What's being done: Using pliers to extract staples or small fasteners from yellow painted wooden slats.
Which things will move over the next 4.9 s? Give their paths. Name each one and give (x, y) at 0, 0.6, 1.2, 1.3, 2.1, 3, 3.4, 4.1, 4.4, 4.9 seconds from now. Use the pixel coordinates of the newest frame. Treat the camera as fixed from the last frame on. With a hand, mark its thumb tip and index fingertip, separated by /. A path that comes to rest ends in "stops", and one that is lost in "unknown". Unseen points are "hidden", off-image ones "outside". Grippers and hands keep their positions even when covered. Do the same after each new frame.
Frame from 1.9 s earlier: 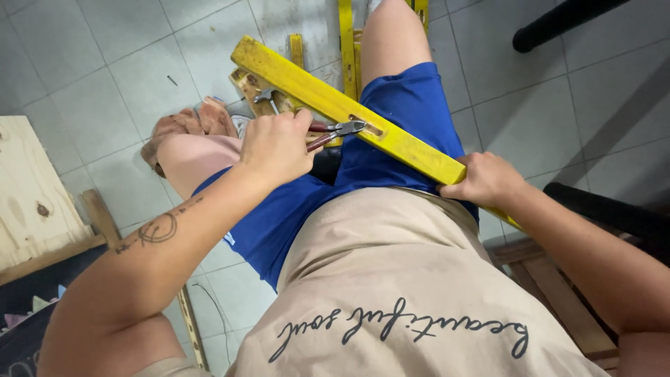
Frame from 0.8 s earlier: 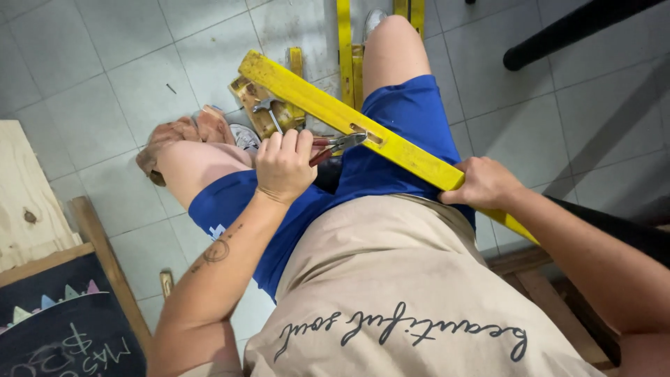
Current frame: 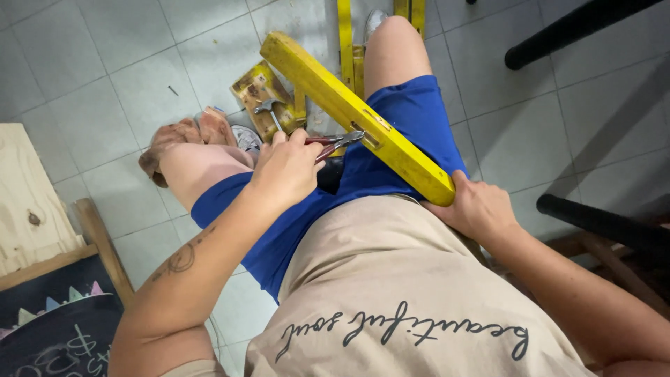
red-handled pliers: (333, 143) (333, 143) (333, 140) (334, 141) (340, 139) (345, 131) (344, 124) (340, 154) (348, 145) (395, 171)
left hand: (322, 167)/(315, 158) (326, 165)/(317, 159) (330, 161)/(314, 161) (330, 162)/(314, 161) (331, 157)/(314, 161) (331, 147)/(324, 145) (326, 127)/(320, 130) (326, 182)/(315, 181) (349, 187)/(343, 183) (386, 199)/(369, 198)
right hand: (422, 209)/(454, 193) (421, 210)/(452, 194) (419, 209)/(450, 193) (420, 208)/(451, 194) (420, 208)/(450, 193) (432, 202)/(447, 196) (430, 206)/(446, 197) (436, 209)/(453, 194) (434, 208)/(451, 191) (417, 175)/(422, 166)

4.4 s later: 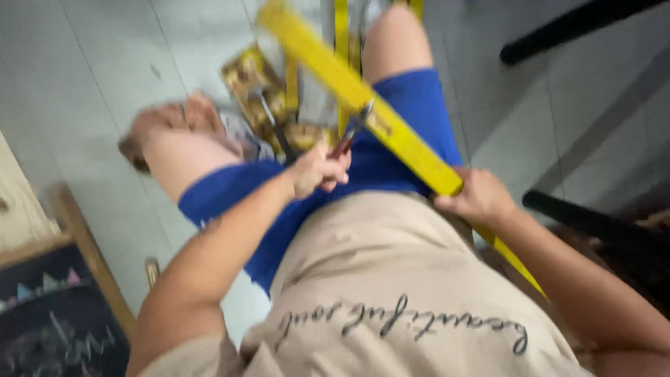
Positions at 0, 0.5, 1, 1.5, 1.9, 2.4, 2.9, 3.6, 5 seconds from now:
yellow wooden slat with slots: (421, 159) (420, 168) (407, 156) (416, 162) (415, 162) (422, 161) (422, 163) (432, 172) (443, 180)
red-handled pliers: (348, 136) (396, 164) (386, 151) (405, 142) (408, 145) (424, 139) (324, 148) (336, 143) (331, 154)
left hand: (348, 180)/(342, 176) (386, 193)/(369, 192) (382, 179)/(388, 176) (391, 165)/(404, 149) (393, 167)/(404, 153) (411, 163)/(412, 149) (311, 181)/(305, 166) (324, 170)/(315, 167) (313, 179)/(308, 184)
right hand: (433, 202)/(450, 185) (418, 169)/(424, 159) (429, 155)/(430, 158) outside outside (418, 191)/(439, 148) (410, 181)/(427, 146) (410, 186)/(421, 148) (407, 187)/(415, 146)

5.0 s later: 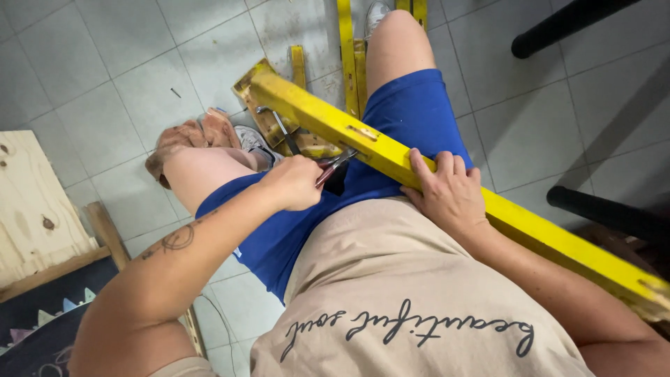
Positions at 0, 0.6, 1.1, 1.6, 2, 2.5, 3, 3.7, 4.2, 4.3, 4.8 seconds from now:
yellow wooden slat with slots: (445, 185) (430, 168) (429, 174) (429, 174) (440, 183) (449, 190) (424, 168) (430, 175) (452, 184) (451, 184) (451, 170)
red-handled pliers: (332, 164) (336, 170) (333, 168) (333, 154) (341, 150) (327, 167) (341, 142) (337, 143) (329, 164) (328, 165) (331, 173)
left hand: (315, 190)/(311, 195) (339, 202)/(344, 202) (336, 205)/(342, 205) (315, 189)/(311, 180) (323, 175)/(318, 173) (325, 195)/(316, 201) (335, 167)/(321, 167) (311, 171)/(313, 165) (307, 189)/(303, 191) (307, 189)/(301, 192) (308, 201)/(304, 199)
right hand: (409, 194)/(415, 153) (418, 186)/(428, 145) (411, 188)/(419, 151) (410, 188)/(422, 151) (406, 190)/(421, 154) (401, 192)/(416, 155) (409, 184)/(428, 152) (407, 188)/(417, 144) (403, 191)/(413, 151) (404, 190)/(413, 149) (414, 186)/(407, 146)

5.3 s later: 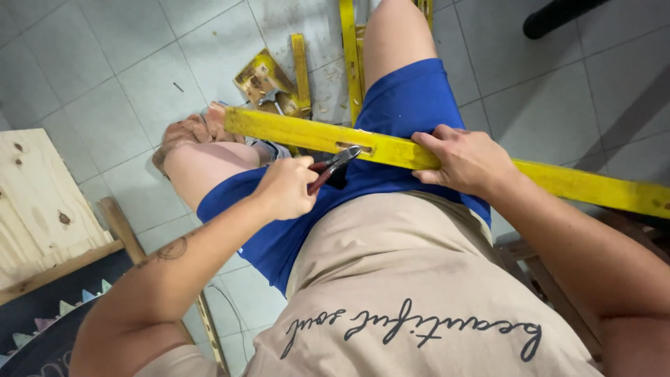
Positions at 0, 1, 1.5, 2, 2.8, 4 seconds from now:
yellow wooden slat with slots: (452, 161) (434, 159) (437, 160) (450, 164) (441, 156) (430, 150)
red-handled pliers: (331, 165) (324, 147) (334, 142) (330, 166) (331, 148) (354, 147)
left hand: (314, 192)/(306, 192) (293, 174)/(297, 169) (300, 167)/(304, 162) (308, 192)/(303, 191) (312, 174)/(309, 171) (353, 183)/(358, 186)
right hand: (416, 176)/(413, 139) (412, 176)/(424, 138) (410, 176)/(421, 138) (409, 179)/(425, 141) (404, 170)/(422, 133) (405, 158)/(426, 123)

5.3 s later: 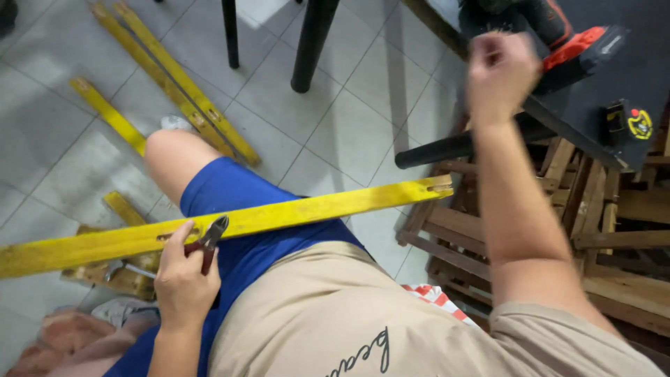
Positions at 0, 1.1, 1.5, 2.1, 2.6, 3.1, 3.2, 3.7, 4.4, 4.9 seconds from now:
yellow wooden slat with slots: (241, 222) (283, 219) (280, 203) (270, 190) (277, 185) (230, 165) (222, 166) (90, 196) (261, 207) (258, 243)
red-handled pliers: (207, 241) (150, 302) (125, 328) (137, 315) (147, 317) (143, 315) (150, 314) (148, 296) (68, 331) (50, 285)
left hand: (212, 251)/(202, 253) (167, 293)/(161, 277) (147, 311)/(139, 300) (170, 301)/(164, 296) (171, 302)/(168, 292) (169, 301)/(166, 292) (173, 302)/(170, 295) (195, 311)/(180, 276) (103, 363)/(87, 360) (36, 324)/(52, 304)
right hand: (484, 41)/(478, 45) (333, 221)/(324, 191) (335, 196)/(343, 203) (320, 184)/(318, 212) (300, 170)/(294, 214) (228, 136)/(204, 171) (219, 139)/(194, 172) (59, 162)/(80, 193) (223, 262)/(200, 229) (258, 228)/(244, 261)

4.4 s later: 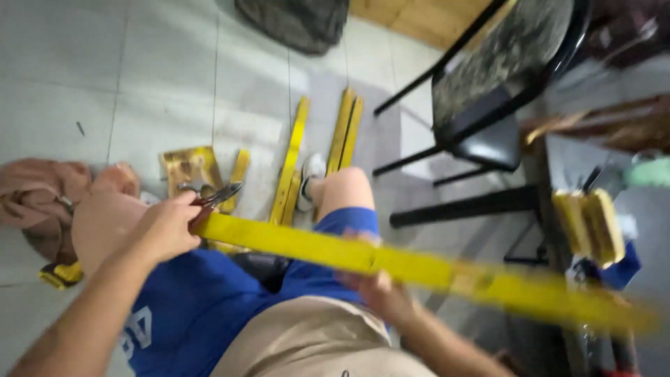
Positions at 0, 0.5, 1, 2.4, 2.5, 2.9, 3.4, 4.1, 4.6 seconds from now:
yellow wooden slat with slots: (414, 269) (371, 284) (350, 270) (368, 293) (370, 293) (375, 288) (369, 288) (374, 296) (376, 297)
red-handled pliers: (213, 201) (263, 178) (287, 178) hidden hidden (317, 174) (300, 191) (274, 217) (266, 222)
left hand: (197, 239)/(192, 226) (233, 185)/(250, 185) (260, 178)/(276, 183) (299, 178)/(296, 178) (299, 182)/(300, 183) (305, 186)/(292, 185) (294, 183)/(278, 171) (266, 230)/(243, 212) (257, 236)/(232, 220)
right hand: (374, 273)/(358, 241) (377, 276)/(333, 282) (331, 273)/(332, 229) (357, 299)/(371, 265) (358, 299)/(371, 266) (360, 296)/(372, 272) (358, 300)/(368, 266) (372, 316)/(368, 282) (375, 315)/(369, 282)

